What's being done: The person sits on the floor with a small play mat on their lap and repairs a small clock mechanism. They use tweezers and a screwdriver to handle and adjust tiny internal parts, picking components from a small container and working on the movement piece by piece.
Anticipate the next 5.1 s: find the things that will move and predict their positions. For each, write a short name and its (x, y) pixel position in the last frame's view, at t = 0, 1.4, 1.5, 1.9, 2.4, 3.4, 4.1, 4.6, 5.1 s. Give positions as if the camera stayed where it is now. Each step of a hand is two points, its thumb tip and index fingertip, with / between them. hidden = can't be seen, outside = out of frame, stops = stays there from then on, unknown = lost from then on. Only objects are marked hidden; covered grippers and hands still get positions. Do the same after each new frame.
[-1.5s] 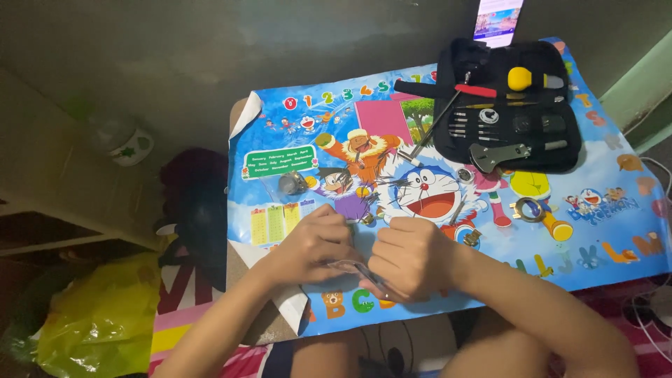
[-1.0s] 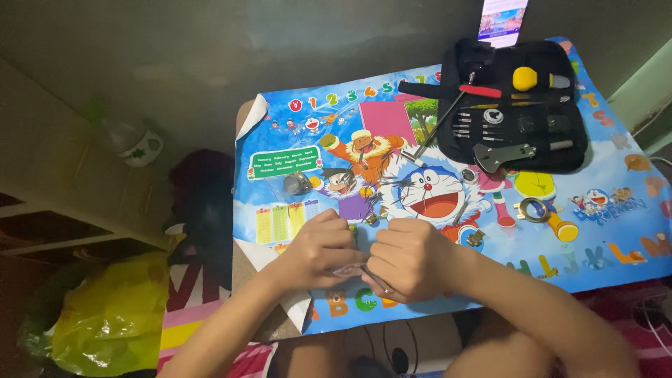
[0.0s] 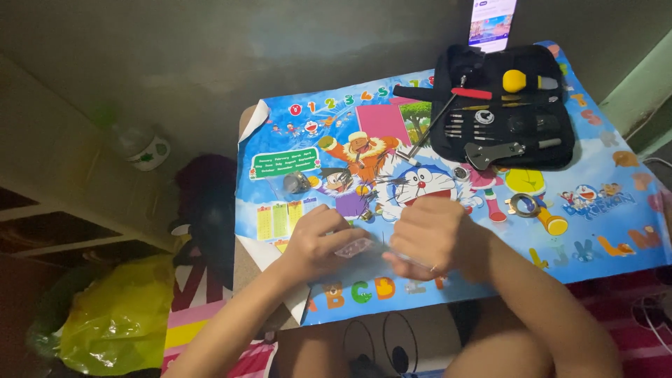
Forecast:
metal tweezers: (407, 259) (395, 217) (391, 218) (389, 223) (392, 227) (426, 236) (407, 262) (397, 272) (379, 262)
small clear plastic bag: (353, 248) (334, 222) (334, 222) (336, 223) (337, 226) (349, 237) (350, 240) (352, 244) (352, 260)
left hand: (363, 231)/(365, 233) (352, 215)/(348, 214) (353, 216)/(348, 214) (355, 216)/(349, 215) (355, 218)/(350, 215) (367, 234)/(362, 228) (368, 236)/(362, 229) (369, 246)/(359, 235) (370, 244)/(355, 251)
right hand: (381, 254)/(409, 247) (388, 215)/(419, 231) (384, 217)/(415, 234) (384, 215)/(405, 231) (384, 217)/(402, 235) (388, 220)/(414, 242) (376, 242)/(404, 252) (371, 254)/(396, 258) (359, 252)/(385, 256)

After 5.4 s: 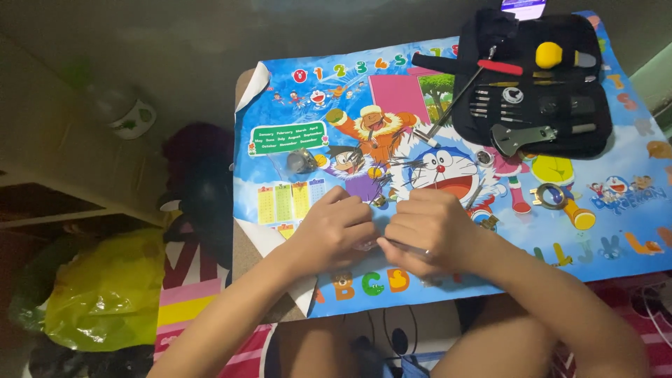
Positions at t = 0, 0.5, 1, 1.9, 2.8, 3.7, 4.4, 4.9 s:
metal tweezers: (402, 246) (415, 234) (464, 213) (457, 182) (466, 200) (473, 192) (473, 197) (448, 208)
small clear plastic bag: (366, 245) (369, 244) (368, 237) (370, 242) (369, 241) (368, 240) (368, 235) (360, 225)
left hand: (383, 228)/(370, 236) (384, 228)/(372, 239) (383, 221)/(367, 233) (390, 237)/(369, 234) (389, 241)/(370, 234) (388, 238)/(368, 233) (385, 233)/(370, 227) (380, 226)/(370, 219)
right hand: (380, 234)/(402, 242) (386, 230)/(410, 241) (431, 214)/(456, 227) (438, 188)/(450, 201) (451, 217)/(437, 214) (456, 204)/(448, 197) (452, 209)/(444, 209) (428, 222)/(416, 220)

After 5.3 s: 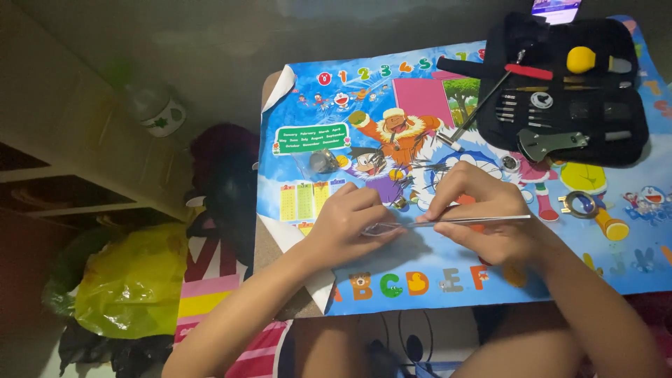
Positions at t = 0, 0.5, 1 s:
metal tweezers: (467, 220) (432, 237) (422, 229)
right hand: (442, 230)/(431, 230) (406, 230)/(410, 236) (400, 226)/(394, 220)

